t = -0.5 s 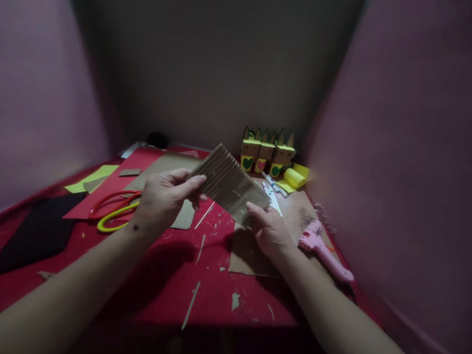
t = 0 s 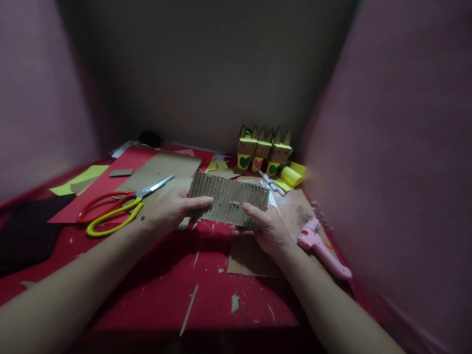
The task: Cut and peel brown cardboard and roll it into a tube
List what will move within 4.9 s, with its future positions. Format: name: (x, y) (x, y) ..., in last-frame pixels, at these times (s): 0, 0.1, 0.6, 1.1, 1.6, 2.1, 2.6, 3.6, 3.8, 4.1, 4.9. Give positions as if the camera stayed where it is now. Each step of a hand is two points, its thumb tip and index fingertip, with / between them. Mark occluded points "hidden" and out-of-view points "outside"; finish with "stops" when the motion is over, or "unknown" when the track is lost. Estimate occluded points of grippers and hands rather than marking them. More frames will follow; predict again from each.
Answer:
corrugated brown cardboard piece: (229, 200) (229, 201) (224, 202) (228, 199) (225, 206) (216, 213) (231, 218) (225, 208) (224, 210) (225, 209) (242, 197)
left hand: (216, 201)/(206, 210) (216, 202)/(207, 211) (213, 201)/(205, 209) (211, 201)/(202, 216) (204, 199)/(206, 204) (212, 201)/(219, 201) (224, 227)/(238, 207) (216, 205)/(211, 219) (215, 204)/(214, 214) (214, 205)/(218, 205) (204, 197)/(206, 210)
right hand: (242, 206)/(240, 200) (237, 211)/(237, 204) (237, 208)/(234, 206) (240, 205)/(240, 201) (252, 205)/(251, 180) (230, 214)/(239, 222) (236, 215)/(237, 216) (240, 203)/(242, 208) (238, 205)/(234, 206) (237, 206)/(233, 205) (250, 204)/(250, 199)

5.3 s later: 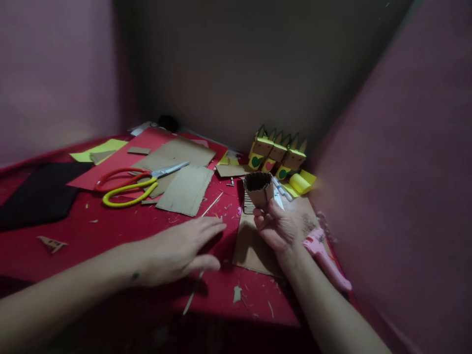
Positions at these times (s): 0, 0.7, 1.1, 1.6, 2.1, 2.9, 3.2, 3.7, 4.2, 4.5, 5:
corrugated brown cardboard piece: (260, 190) (247, 196) (250, 195) (246, 199) (240, 200) (236, 191) (240, 196) (246, 198) stops
black fabric sheet: (43, 194) (43, 194) (43, 194) (43, 194) (43, 194) (43, 194) (43, 194) (43, 194) (33, 182) (32, 191) (59, 173)
right hand: (265, 198)/(269, 193) (260, 203)/(257, 199) (261, 203)/(261, 200) (257, 206)/(255, 202) (252, 207)/(248, 202) (243, 195)/(240, 194) (241, 199)/(236, 194) (242, 203)/(242, 200) (245, 206)/(247, 206) stops

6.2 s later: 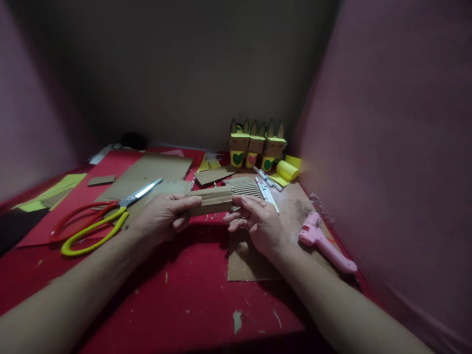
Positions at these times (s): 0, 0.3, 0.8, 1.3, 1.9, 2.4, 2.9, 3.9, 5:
corrugated brown cardboard piece: (211, 201) (215, 207) (224, 200) (218, 202) (211, 196) (221, 206) (225, 200) (220, 204) (230, 202)
left hand: (203, 199)/(197, 212) (210, 205)/(206, 215) (201, 192)/(204, 200) (206, 199)/(204, 213) (198, 192)/(193, 200) (207, 202)/(203, 219) (205, 207)/(203, 223) (207, 209)/(203, 230) (208, 222)/(218, 225)
right hand: (241, 196)/(235, 199) (232, 204)/(228, 210) (238, 199)/(241, 203) (234, 206)/(232, 206) (249, 205)/(241, 197) (228, 209)/(223, 206) (233, 208)/(229, 205) (228, 213)/(223, 207) (234, 217)/(231, 212)

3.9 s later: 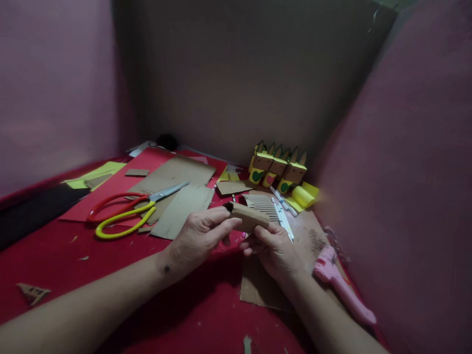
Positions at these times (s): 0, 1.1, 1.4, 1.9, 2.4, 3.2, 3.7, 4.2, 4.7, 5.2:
corrugated brown cardboard piece: (248, 217) (260, 218) (254, 220) (246, 226) (243, 229) (247, 224) (242, 221) (245, 222) (240, 216) (240, 219)
left hand: (237, 221)/(230, 240) (239, 233)/(248, 238) (235, 226)/(241, 216) (234, 215)/(236, 219) (234, 217)/(239, 223) (237, 219)/(235, 228) (231, 213)/(229, 222) (235, 216)/(237, 221) (229, 210)/(227, 222) (230, 211)/(229, 222)
right hand: (254, 228)/(246, 220) (260, 233)/(259, 227) (257, 227)/(251, 217) (252, 229)/(245, 222) (249, 234)/(242, 229) (250, 229)/(243, 224) (255, 224)/(243, 221) (254, 224)/(247, 220) (250, 229)/(251, 216) (251, 227)/(250, 230)

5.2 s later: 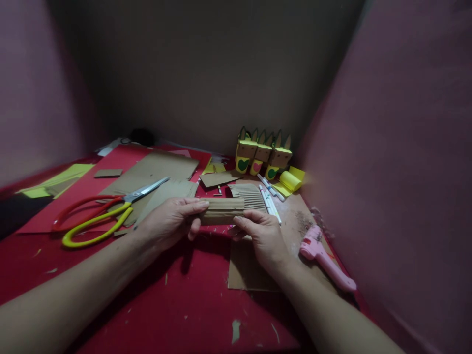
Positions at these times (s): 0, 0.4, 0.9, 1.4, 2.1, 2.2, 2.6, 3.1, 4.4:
pink glue gun: (324, 257) (324, 257) (324, 257) (324, 257) (324, 257) (324, 257) (324, 257) (321, 253) (252, 249)
left hand: (211, 204)/(211, 215) (213, 205)/(219, 209) (211, 203)/(218, 207) (214, 204)/(219, 207) (221, 214)/(227, 213) (220, 215)/(226, 214) (219, 213)/(226, 211) (217, 208)/(222, 206) (225, 216)/(227, 220)
right hand: (233, 217)/(233, 221) (233, 218)/(230, 216) (232, 218)/(230, 213) (234, 215)/(231, 209) (243, 209)/(241, 216) (246, 205)/(242, 212) (290, 205)/(284, 197) (321, 262)/(326, 243) (243, 263)/(236, 229)

